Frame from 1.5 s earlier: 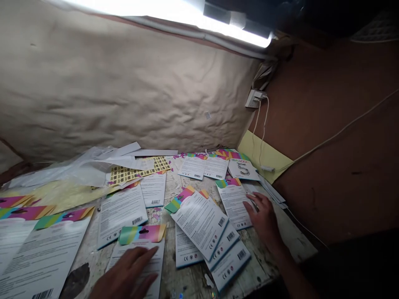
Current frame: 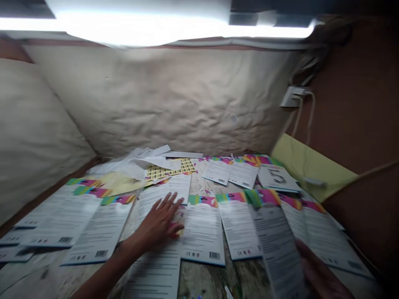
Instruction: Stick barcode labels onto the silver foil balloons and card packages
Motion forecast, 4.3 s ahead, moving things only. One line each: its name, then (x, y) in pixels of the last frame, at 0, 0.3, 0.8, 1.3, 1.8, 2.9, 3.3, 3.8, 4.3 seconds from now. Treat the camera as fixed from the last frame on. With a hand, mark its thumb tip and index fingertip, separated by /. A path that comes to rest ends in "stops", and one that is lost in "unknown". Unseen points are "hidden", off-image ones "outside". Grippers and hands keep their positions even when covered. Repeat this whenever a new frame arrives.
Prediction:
white card package with rainbow header: (277, 245) (233, 243) (184, 240) (184, 240) (184, 240) (184, 240) (184, 240) (184, 240) hidden
white card package with rainbow header: (180, 186) (180, 186) (189, 181) (198, 176) (189, 181) stops
white card package with rainbow header: (65, 218) (65, 218) (65, 218) (65, 218) (65, 218) (50, 210) (124, 184) (183, 166) (166, 177)
white card package with rainbow header: (100, 230) (100, 230) (100, 230) (100, 230) (108, 229) (46, 268) (38, 259) stops
long white backing paper strip: hidden hidden hidden hidden hidden hidden (77, 171) (130, 162) (107, 169)
left hand: (181, 226)/(182, 201) (148, 243)/(151, 218) (159, 203)/(159, 187) (159, 203)/(158, 188) (108, 249)/(101, 228) (49, 224)/(43, 210) (122, 212)/(121, 195) (113, 156)/(110, 155) (70, 212)/(51, 201)

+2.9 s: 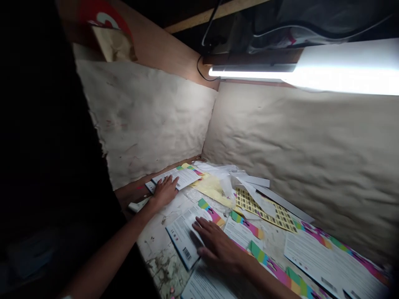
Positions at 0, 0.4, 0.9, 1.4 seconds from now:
white card package with rainbow header: (180, 178) (234, 198) (294, 220) (269, 218)
white card package with rainbow header: (192, 233) (202, 227) stops
long white backing paper strip: hidden (214, 166) (239, 178) (221, 173)
left hand: (177, 187)/(177, 176) (232, 226)/(234, 208) (225, 164)/(221, 160) (184, 186)/(179, 171)
right hand: (201, 246)/(195, 222) (242, 195)/(243, 186) (303, 221)/(307, 214) (266, 212)/(268, 197)

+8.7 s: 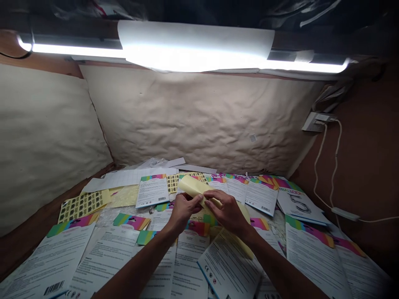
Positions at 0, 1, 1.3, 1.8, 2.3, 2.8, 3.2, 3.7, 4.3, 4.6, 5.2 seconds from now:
yellow sheet of clear round stickers: (209, 203) (175, 217) (175, 221) (176, 220) (176, 220) (175, 221) (177, 225) (170, 224) (167, 220) (166, 219) (155, 216)
left hand: (204, 194)/(203, 197) (157, 213)/(159, 213) (158, 214)/(163, 213) (159, 212)/(160, 212) (159, 212)/(159, 210) (158, 211)/(159, 210) (156, 213)/(159, 210) (159, 218)/(163, 214) (161, 220)/(164, 217) (160, 217)/(164, 219) (151, 212)/(154, 216)
right hand: (207, 202)/(203, 196) (168, 165)/(169, 168) (189, 172)/(189, 174) (214, 171)/(214, 173) (216, 179)/(216, 180) (215, 183)/(214, 183) (192, 190)/(192, 182) (170, 215)/(167, 213) (165, 222)/(160, 224) (162, 222)/(159, 221) (155, 211)/(154, 213)

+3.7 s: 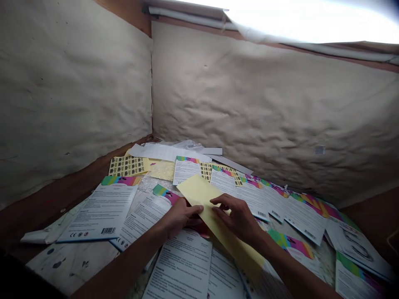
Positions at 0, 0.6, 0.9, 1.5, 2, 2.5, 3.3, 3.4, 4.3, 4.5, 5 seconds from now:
yellow sheet of clear round stickers: (215, 216) (214, 211) (213, 210) (205, 203) (147, 222) (128, 255) (134, 260) (135, 261) (125, 264) (143, 261) (202, 185)
left hand: (205, 206)/(205, 202) (210, 210)/(206, 206) (208, 206)/(207, 207) (204, 199)/(203, 203) (123, 237)/(122, 237) (96, 287)/(94, 287) (99, 289)/(97, 283) (99, 290)/(96, 284) (101, 290)/(94, 275) (116, 273)/(112, 250) (188, 184)/(186, 177)
right hand: (216, 207)/(212, 204) (214, 213)/(208, 213) (211, 212)/(206, 210) (205, 198)/(202, 200) (136, 172)/(138, 176) (121, 182)/(121, 183) (166, 199)/(166, 200) (167, 200)/(166, 201) (170, 204)/(170, 205) (183, 186)/(180, 190) (219, 181)/(210, 172)

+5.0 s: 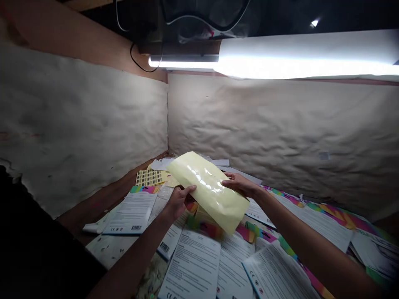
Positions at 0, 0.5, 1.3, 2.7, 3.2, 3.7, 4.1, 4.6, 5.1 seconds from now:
yellow sheet of clear round stickers: (209, 189) (206, 191) (204, 190) (197, 194) (198, 193) (202, 195) (206, 198) stops
left hand: (197, 186)/(196, 183) (201, 194)/(198, 195) (197, 192)/(195, 194) (199, 193)/(200, 197) (201, 194)/(202, 197) (205, 200)/(203, 204) (205, 202)/(204, 207) stops
right hand: (223, 184)/(216, 178) (216, 180)/(210, 172) (217, 179)/(213, 170) (201, 198)/(199, 195) (203, 198)/(201, 196) (211, 195)/(209, 196) (208, 235)/(204, 234) (205, 238)/(203, 240) (205, 248)/(200, 240)

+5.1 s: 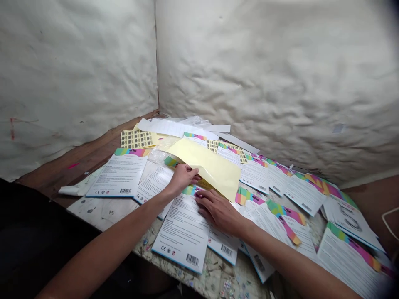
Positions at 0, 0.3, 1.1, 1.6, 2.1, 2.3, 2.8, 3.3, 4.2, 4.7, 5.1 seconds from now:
yellow sheet of clear round stickers: (206, 166) (205, 166) (238, 182) (256, 201) (254, 193) (248, 193) (233, 184) (231, 184) (204, 164) (197, 158) (214, 170)
white card package with rainbow header: (261, 259) (280, 293) (302, 290) (290, 285) stops
left hand: (203, 170)/(200, 174) (204, 169)/(200, 172) (234, 180)/(229, 173) (247, 200)/(241, 193) (248, 199)/(242, 195) (252, 204)/(245, 196) (252, 206)/(245, 195) (247, 205)/(245, 202) (215, 169)/(212, 169) (205, 161)/(200, 156) (223, 176)/(220, 175)
right hand: (201, 211)/(196, 204) (238, 222)/(232, 211) (297, 253)/(285, 232) (291, 226)/(279, 214) (287, 230)/(289, 218) (262, 222)/(257, 212) (256, 215)/(253, 205) (265, 207)/(258, 204) (238, 203)/(229, 201) (239, 205)/(232, 203) (259, 179)/(244, 173)

